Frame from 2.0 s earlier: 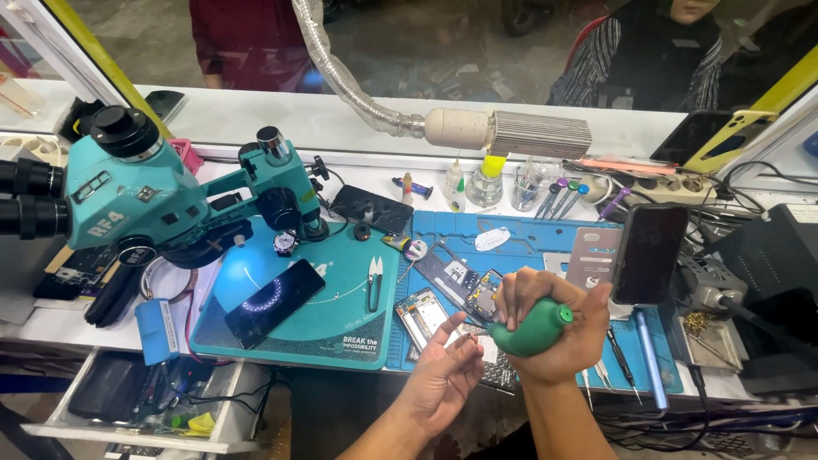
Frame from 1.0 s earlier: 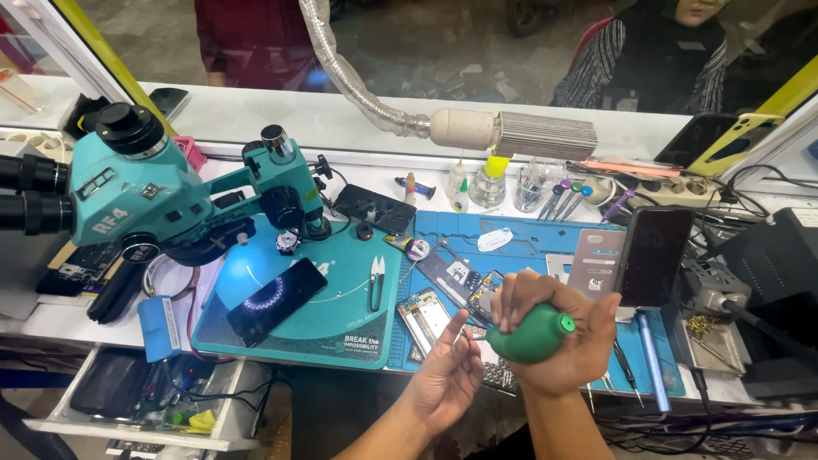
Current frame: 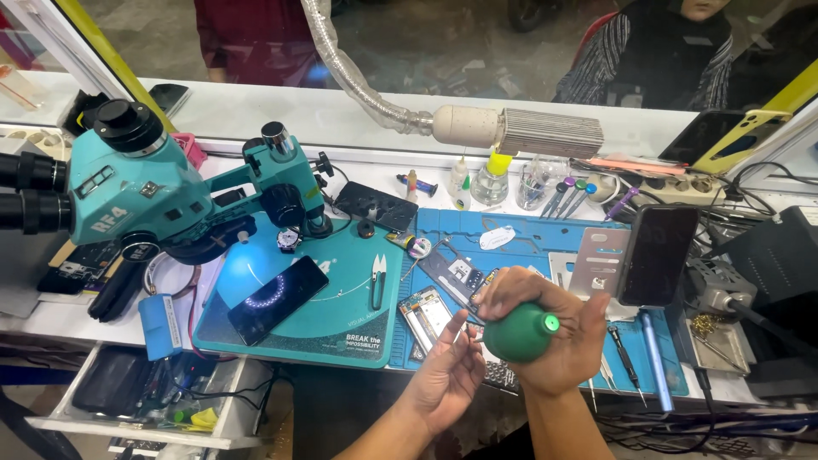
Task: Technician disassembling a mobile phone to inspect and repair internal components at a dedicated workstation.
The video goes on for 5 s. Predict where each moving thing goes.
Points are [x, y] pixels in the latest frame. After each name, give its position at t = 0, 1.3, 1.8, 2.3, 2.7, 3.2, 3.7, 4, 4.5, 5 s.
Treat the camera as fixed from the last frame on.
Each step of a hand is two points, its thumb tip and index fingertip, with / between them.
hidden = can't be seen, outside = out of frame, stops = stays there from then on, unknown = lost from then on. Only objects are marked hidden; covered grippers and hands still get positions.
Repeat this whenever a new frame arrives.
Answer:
green rubber air blower: [519, 333] [526, 333] [529, 340] [559, 378] [568, 405] [555, 389] [545, 387] [545, 380] [555, 377] [572, 278]
left hand: [466, 335]/[464, 313] [469, 337]/[466, 314] [474, 341]/[469, 318] [485, 354]/[477, 330] [481, 353]/[474, 328] [477, 354]/[471, 328] [476, 352]/[471, 328] [477, 352]/[472, 328] [480, 351]/[475, 327] [453, 331]/[443, 306]
right hand: [608, 296]/[505, 325] [610, 295]/[511, 322] [614, 301]/[511, 322] [657, 343]/[548, 362] [680, 376]/[552, 381] [650, 355]/[546, 375] [645, 354]/[531, 365] [651, 354]/[533, 363] [651, 343]/[543, 365] [578, 287]/[594, 261]

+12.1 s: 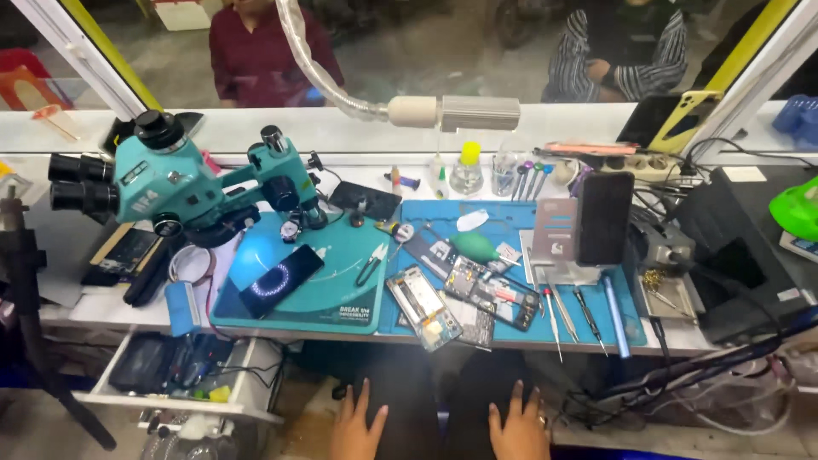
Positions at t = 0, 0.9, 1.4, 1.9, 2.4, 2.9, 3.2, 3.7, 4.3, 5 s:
left hand: [386, 412]/[366, 387] [370, 374]/[364, 341] unknown
right hand: [494, 412]/[522, 392] [692, 452]/[684, 422] unknown

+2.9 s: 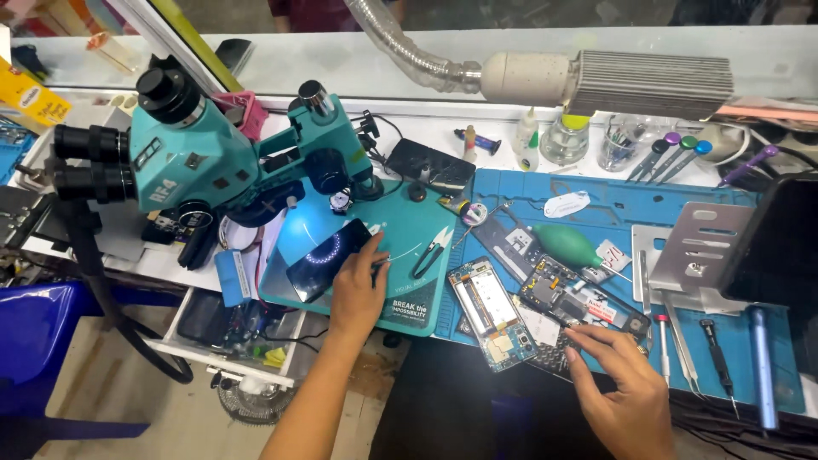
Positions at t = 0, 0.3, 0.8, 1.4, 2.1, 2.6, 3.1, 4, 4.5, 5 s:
opened phone with exposed circuit board: [492, 314] [492, 314] [492, 314] [492, 314] [492, 314] [489, 312] [494, 312] [503, 314] stops
left hand: [385, 265]/[380, 233] [406, 255]/[406, 224] [409, 264]/[403, 244] [350, 243]/[335, 229] [370, 264]/[364, 246] [350, 263]/[342, 250] [387, 302]/[383, 283] [426, 285]/[421, 267] [398, 281]/[400, 271] [342, 273]/[320, 240]
right hand: [571, 355]/[568, 333] [604, 358]/[600, 340] [577, 351]/[581, 332] [593, 335]/[591, 323] [552, 360]/[557, 348] [483, 371]/[523, 339] [499, 365]/[527, 334] [520, 367]/[536, 333] [529, 371]/[541, 334] [528, 371]/[541, 333]

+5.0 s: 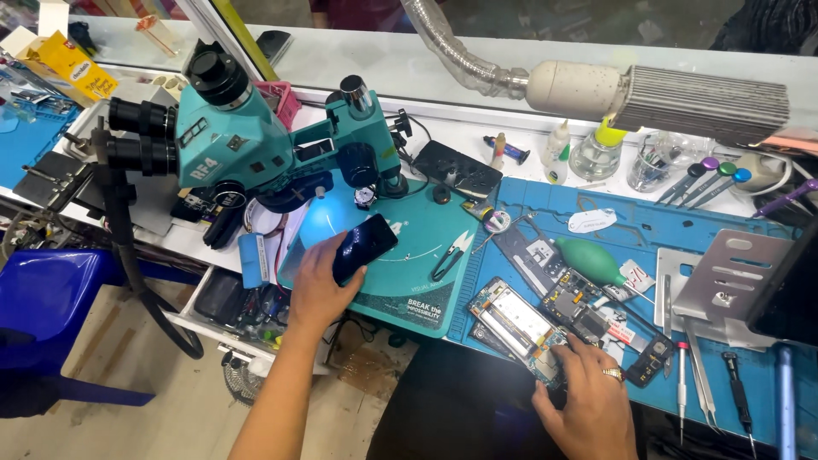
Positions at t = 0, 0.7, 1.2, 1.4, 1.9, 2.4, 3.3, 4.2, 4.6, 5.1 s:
black phone midframe: [606, 327] [606, 327] [606, 327] [602, 326] [600, 329] [633, 301] [629, 296] [615, 300] [612, 300] [544, 322]
black-handled thread snips: [452, 256] [452, 256] [452, 256] [452, 256] [452, 256] [452, 256] [452, 256] [443, 254] [413, 242] [418, 242]
left hand: [362, 268]/[345, 233] [367, 264]/[341, 229] [450, 281]/[444, 250] [444, 280]/[440, 254] [433, 276]/[431, 258] [432, 274]/[429, 257] [509, 385]/[523, 376] [437, 270]/[432, 241] [407, 254]/[397, 235] [425, 268]/[423, 264]
right hand: [539, 386]/[556, 349] [539, 385]/[556, 351] [576, 377]/[594, 355] [619, 377]/[645, 337] [617, 375]/[639, 331] [635, 353]/[678, 318] [636, 351]/[680, 323] [623, 354]/[665, 323] [619, 353]/[659, 324] [566, 373]/[595, 334]

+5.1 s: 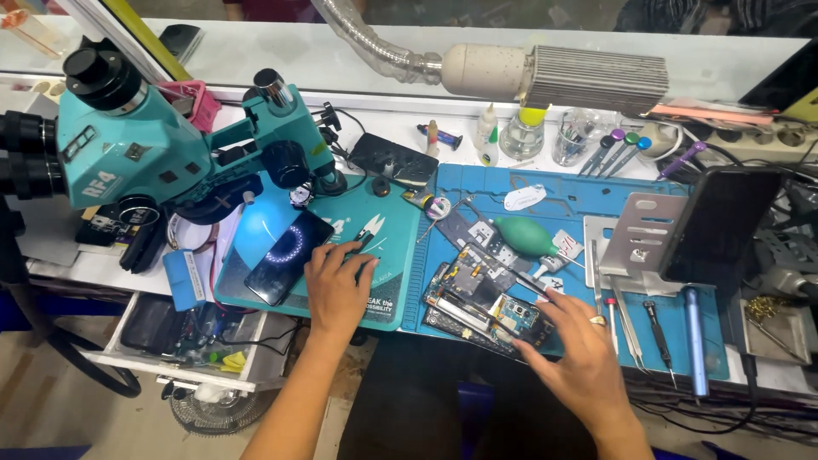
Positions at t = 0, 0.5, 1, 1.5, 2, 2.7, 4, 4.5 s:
black phone midframe: [492, 299] [483, 304] [486, 307] [488, 308] [489, 300] [497, 317] [499, 315] [503, 314]
left hand: [373, 262]/[370, 259] [463, 303]/[460, 299] [467, 297]/[463, 276] [448, 291]/[440, 255] [428, 272]/[439, 252] [433, 277]/[490, 260] [441, 268]/[519, 266] [446, 275]/[515, 260]
right hand: [517, 344]/[539, 303] [496, 326]/[501, 303] [516, 312]/[514, 311] [539, 344]/[536, 342] [553, 329]/[548, 328] [555, 327]/[555, 317] [521, 283]/[501, 269] [509, 281]/[505, 281]

